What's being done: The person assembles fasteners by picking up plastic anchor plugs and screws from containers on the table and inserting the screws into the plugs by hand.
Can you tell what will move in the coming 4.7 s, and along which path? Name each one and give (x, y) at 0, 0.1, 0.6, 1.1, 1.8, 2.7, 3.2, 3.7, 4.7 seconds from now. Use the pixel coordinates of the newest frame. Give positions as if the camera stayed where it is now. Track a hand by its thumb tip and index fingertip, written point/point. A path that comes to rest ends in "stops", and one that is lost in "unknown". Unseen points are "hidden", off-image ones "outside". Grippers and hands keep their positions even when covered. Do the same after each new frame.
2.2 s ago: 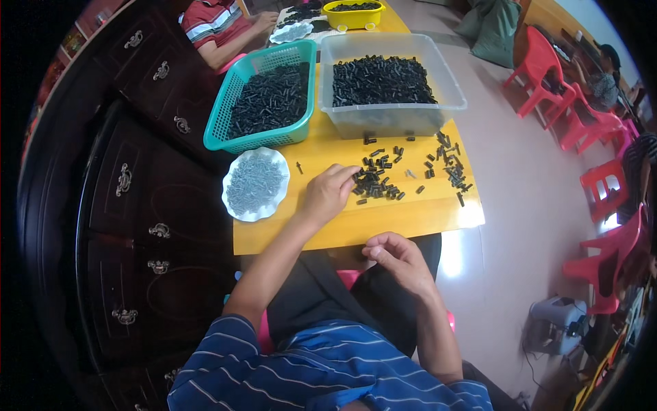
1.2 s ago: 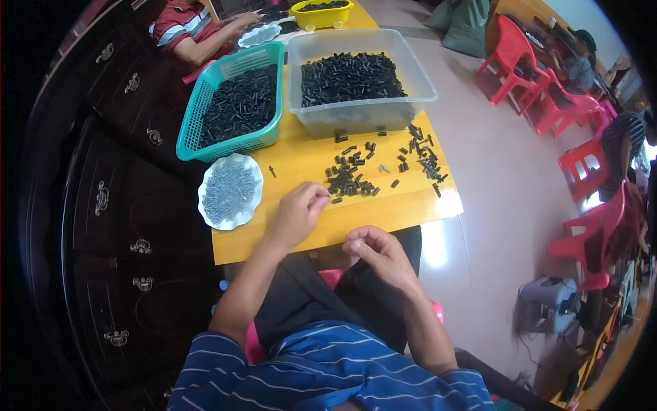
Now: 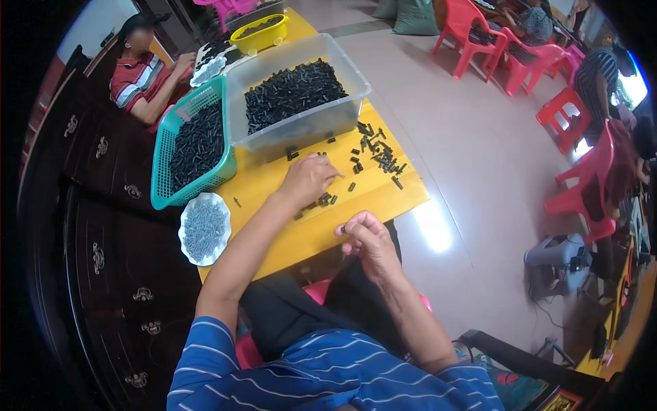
black plastic anchor plug: (343, 229) (345, 229) (330, 236) (316, 250) hidden hidden hidden hidden hidden
left hand: (334, 177)/(335, 174) (336, 176)/(338, 173) (328, 171)/(324, 169) (312, 246)/(312, 246) (302, 312)/(302, 310) (295, 307)/(297, 304) (289, 302)/(292, 304) (279, 300)/(284, 300) (286, 311)/(283, 308)
right hand: (350, 222)/(351, 225) (352, 223)/(352, 225) (335, 226)/(333, 225) (318, 251)/(315, 253) (312, 304)/(313, 309) (305, 310)/(308, 311) (301, 315)/(307, 310) (290, 310)/(291, 310) (294, 301)/(293, 301)

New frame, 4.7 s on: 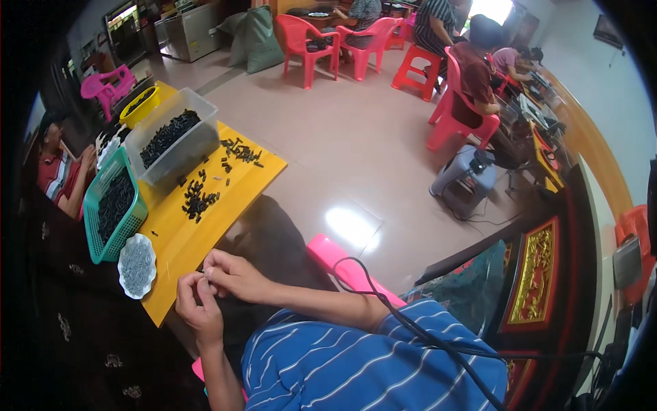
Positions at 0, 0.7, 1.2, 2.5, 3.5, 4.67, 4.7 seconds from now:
left hand: (203, 275)/(202, 275) (213, 268)/(211, 266) (215, 269)/(212, 269) (210, 275)/(211, 277) (217, 256)/(212, 251) (192, 221)/(191, 222) (191, 223)/(190, 224)
right hand: (207, 266)/(209, 270) (213, 254)/(214, 259) (214, 251)/(216, 261) (210, 260)/(212, 262) (222, 241)/(224, 249) (229, 233)/(232, 242) (229, 232)/(232, 241)

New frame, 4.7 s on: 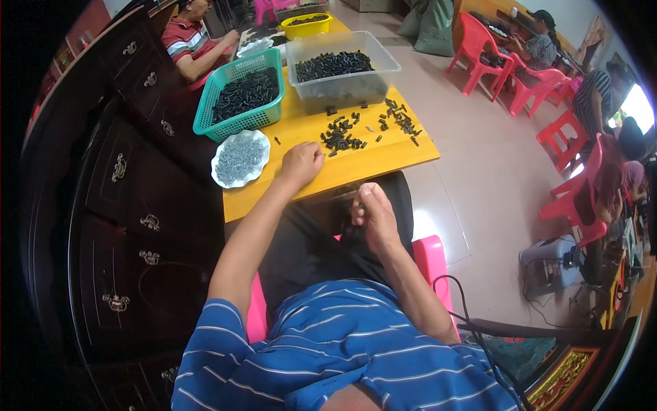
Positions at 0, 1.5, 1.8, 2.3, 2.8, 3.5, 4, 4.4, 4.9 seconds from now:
black plastic anchor plug: (333, 153) (333, 153) (333, 153) (333, 153) (333, 153) (333, 153) (333, 153) (335, 157) (347, 178)
left hand: (320, 152)/(317, 152) (354, 211)/(354, 190) (353, 210)/(356, 186) (350, 208)/(349, 192) (356, 210)/(350, 196) (254, 119)/(256, 109) (319, 146)/(320, 141) (336, 159)/(335, 155) (342, 176)/(346, 175)

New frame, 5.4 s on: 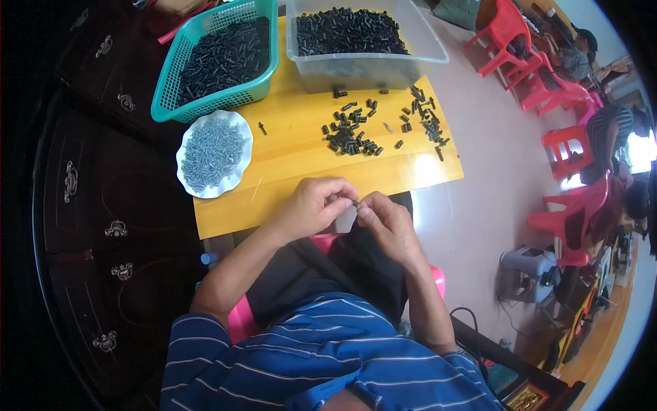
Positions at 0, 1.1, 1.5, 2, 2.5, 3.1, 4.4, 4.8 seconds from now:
black plastic anchor plug: (355, 203) (377, 211) (374, 211) (379, 210) (381, 210) (403, 201) (371, 202) (368, 210)
left hand: (347, 199)/(352, 194) (368, 206)/(373, 205) (367, 184)/(368, 158) (364, 169)/(364, 146) (367, 166)/(367, 154) (389, 183)/(393, 172) (362, 196)/(366, 194) (363, 204)/(367, 202)
right hand: (363, 206)/(364, 210) (374, 215)/(378, 209) (372, 212)/(374, 206) (377, 210)/(378, 206) (379, 209)/(380, 205) (404, 200)/(404, 196) (373, 207)/(370, 200) (369, 210)/(362, 203)

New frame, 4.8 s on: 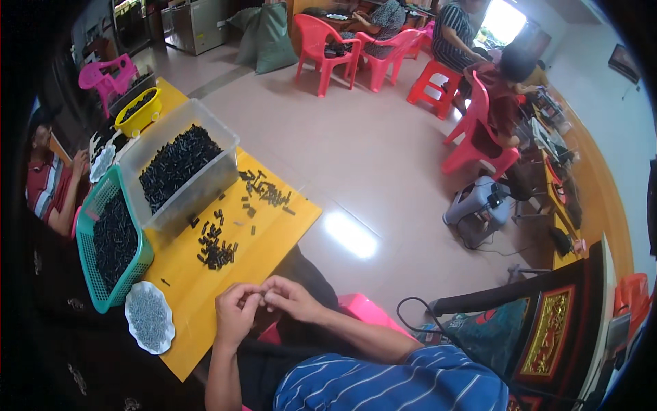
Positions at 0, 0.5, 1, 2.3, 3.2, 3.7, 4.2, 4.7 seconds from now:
left hand: (256, 292)/(258, 289) (257, 297)/(258, 294) (254, 297)/(255, 294) (256, 297)/(259, 292) (255, 296)/(257, 292) (264, 304)/(258, 283) (266, 299)/(262, 285) (268, 297)/(261, 285)
right hand: (267, 293)/(261, 290) (266, 295)/(261, 296) (264, 291)/(258, 295) (262, 295)/(259, 296) (264, 295)/(261, 300) (265, 290)/(262, 291) (267, 288)/(261, 294) (279, 285)/(266, 289)

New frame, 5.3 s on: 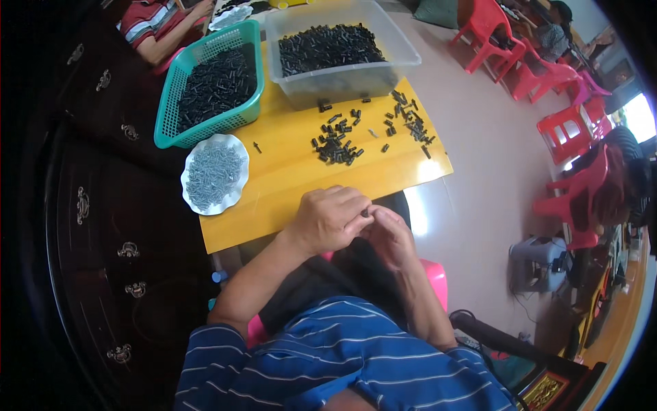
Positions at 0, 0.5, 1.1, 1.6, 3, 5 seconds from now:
left hand: (364, 215)/(365, 204) (356, 216)/(359, 206) (290, 143)/(291, 135) (365, 130)/(366, 126) (350, 216)/(348, 210) (334, 194)/(332, 194)
right hand: (380, 208)/(363, 208) (366, 206)/(357, 218) (340, 235)/(337, 241) (331, 240)/(330, 247) (359, 208)/(352, 218) (369, 152)/(368, 149)

